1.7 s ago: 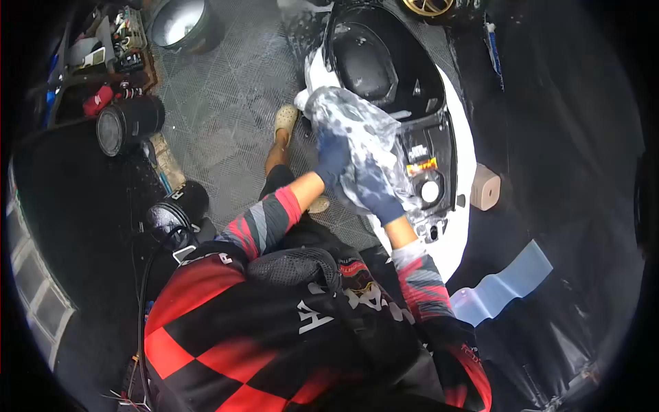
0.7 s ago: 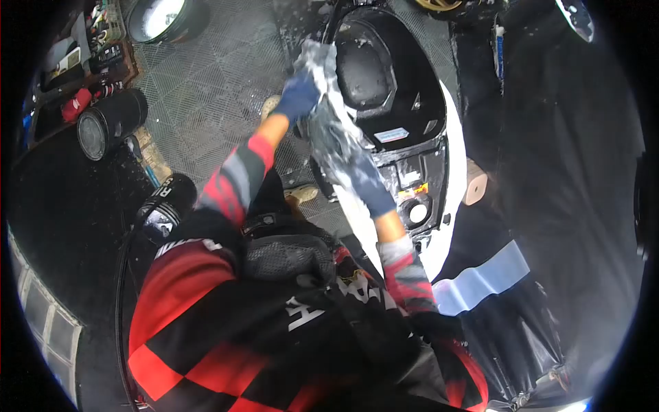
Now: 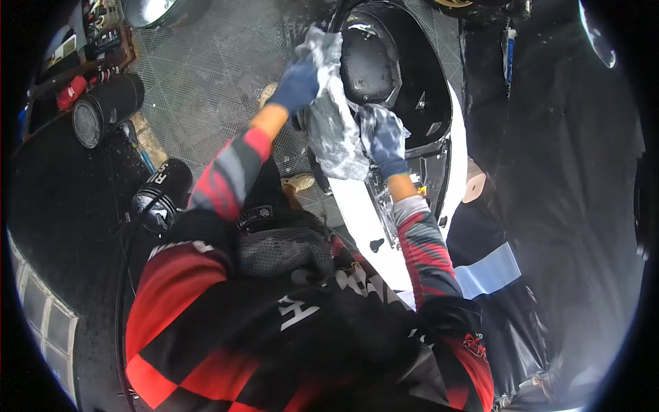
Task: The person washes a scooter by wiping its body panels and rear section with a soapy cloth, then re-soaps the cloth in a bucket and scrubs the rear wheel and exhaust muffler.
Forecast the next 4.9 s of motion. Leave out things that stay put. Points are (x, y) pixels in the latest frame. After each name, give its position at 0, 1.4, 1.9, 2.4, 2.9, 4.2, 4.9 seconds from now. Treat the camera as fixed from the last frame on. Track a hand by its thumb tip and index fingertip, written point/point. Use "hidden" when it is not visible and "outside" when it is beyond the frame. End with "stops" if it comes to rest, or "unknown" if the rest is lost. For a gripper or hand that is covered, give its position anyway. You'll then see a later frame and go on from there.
grey soapy wash cloth: (329, 108) (323, 65) (326, 113) (314, 67) (311, 70) (323, 116) (292, 71)
left hand: (314, 74)/(315, 63) (318, 67)/(317, 56) (316, 118)/(319, 107) (321, 75)/(324, 69) (322, 67)/(324, 62) (319, 115)/(336, 112) (311, 76)/(316, 72)

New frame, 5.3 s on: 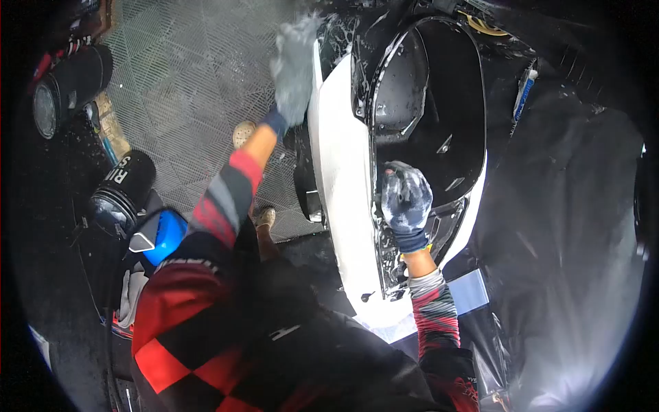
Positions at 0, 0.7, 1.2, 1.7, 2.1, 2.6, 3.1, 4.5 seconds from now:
grey soapy wash cloth: (295, 70) (298, 50) (305, 44) (302, 49) (300, 74) (303, 157) (298, 80) (302, 181)
left hand: (318, 74)/(324, 70) (321, 52)/(326, 51) (325, 47)/(331, 45) (311, 54)/(323, 54) (304, 72)/(321, 72) (312, 157)/(318, 143) (308, 105)/(311, 91) (309, 183)/(302, 172)
right hand: (395, 170)/(395, 168) (391, 171)/(394, 167) (392, 172)/(395, 169) (392, 175)/(395, 171) (391, 172)/(392, 170) (390, 173)/(390, 169) (389, 176)/(391, 167) (371, 216)/(378, 200)

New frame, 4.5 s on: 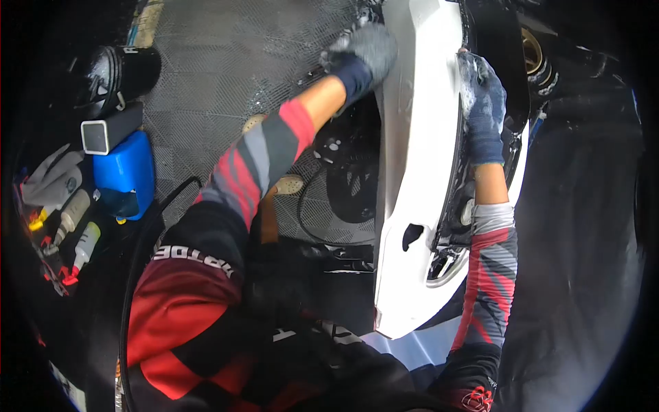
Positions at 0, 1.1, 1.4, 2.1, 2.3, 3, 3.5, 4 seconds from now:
grey soapy wash cloth: (366, 49) (374, 122) (385, 192) (381, 149) (385, 213) (386, 265) (413, 288) (389, 274)
left hand: (375, 50)/(370, 41) (378, 150)/(384, 134) (379, 161)/(385, 143) (383, 192)/(388, 170) (383, 213)/(388, 192) (382, 276)/(401, 277) (391, 322)/(403, 310) (365, 300)/(392, 287)
right hand: (465, 58)/(467, 54) (463, 61)/(473, 52) (461, 65)/(472, 53) (459, 70)/(471, 56) (459, 72)/(471, 58) (475, 263)/(502, 251) (396, 347)/(416, 338) (357, 360)/(376, 343)

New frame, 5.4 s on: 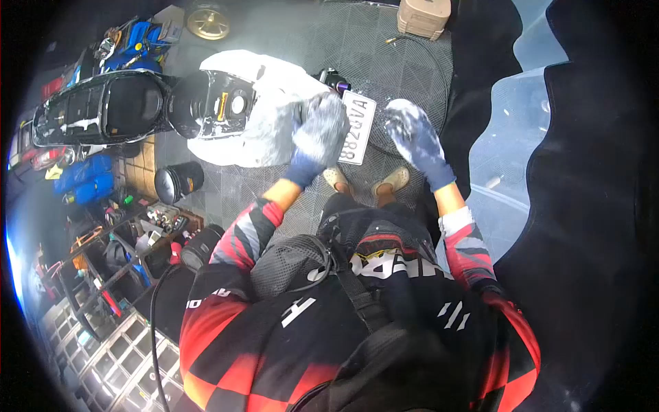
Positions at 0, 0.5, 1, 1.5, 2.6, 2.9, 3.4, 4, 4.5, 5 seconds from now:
grey soapy wash cloth: (304, 126) (305, 94) (301, 97) (286, 87) (241, 82) (222, 79) (204, 73) (200, 63) (198, 90) (201, 72)
left hand: (339, 133)/(336, 108) (334, 99)/(332, 87) (314, 117)/(300, 102) (314, 85)/(288, 80) (249, 54)/(240, 64) (229, 48)/(220, 58) (208, 53)/(204, 61) (196, 57)/(196, 59) (195, 73)/(188, 82) (193, 69)/(189, 82)
right hand: (392, 124)/(392, 110) (343, 116)/(338, 101) (288, 98)/(284, 90) (291, 93)/(281, 91) (221, 85)/(224, 82) (212, 79)/(217, 77) (196, 81)/(197, 84) (193, 73)/(186, 74) (181, 96)/(176, 101) (193, 81)/(190, 83)

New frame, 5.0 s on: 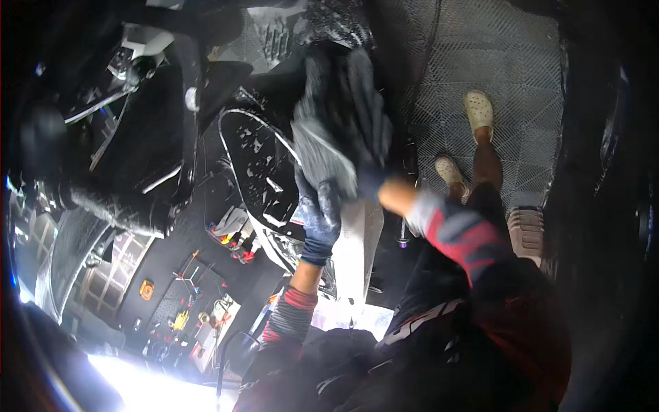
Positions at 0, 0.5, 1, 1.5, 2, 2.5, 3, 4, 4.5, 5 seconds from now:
grey soapy wash cloth: (340, 122) (353, 141) (361, 186) (348, 125) (365, 138) (337, 126) (337, 134) (391, 129) (390, 100) (398, 171)
left hand: (322, 184)/(300, 165) (321, 187)/(298, 165) (293, 193)/(289, 167) (292, 189)/(288, 164) (304, 187)/(294, 164) (302, 188)/(294, 164) (300, 190)/(289, 166) (308, 189)/(294, 163) stops
right hand: (309, 150)/(303, 116) (334, 161)/(325, 137) (336, 218)/(329, 195) (329, 131)/(318, 104) (355, 115)/(361, 102) (332, 130)/(323, 109) (352, 118)/(327, 109) (379, 107)/(374, 84) (373, 93)/(372, 78) (395, 156)/(400, 144)

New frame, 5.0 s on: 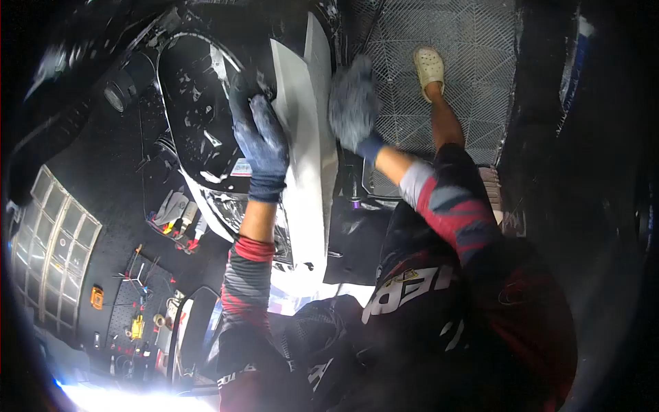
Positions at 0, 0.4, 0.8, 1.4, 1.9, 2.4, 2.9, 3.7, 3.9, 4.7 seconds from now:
grey soapy wash cloth: (353, 103) (355, 87) (351, 200) (309, 302) (283, 239) (301, 259) (293, 240) (281, 274) (277, 281) (271, 264)
left hand: (256, 97)/(242, 74) (273, 225)/(249, 217) (282, 308)/(268, 305) (309, 274)/(302, 271) (306, 291)/(309, 277) (321, 277)/(320, 270) (314, 285)/(309, 276) (281, 275)/(279, 268) (278, 288)/(273, 275) (240, 265)/(238, 253)
right hand: (349, 88)/(354, 74) (336, 83)/(339, 70) (325, 198)/(316, 186) (306, 304)/(299, 299) (289, 238)/(266, 234) (310, 261)/(291, 256) (303, 242)/(285, 238) (262, 272)/(249, 266) (278, 279)/(258, 276) (247, 261)/(251, 256)

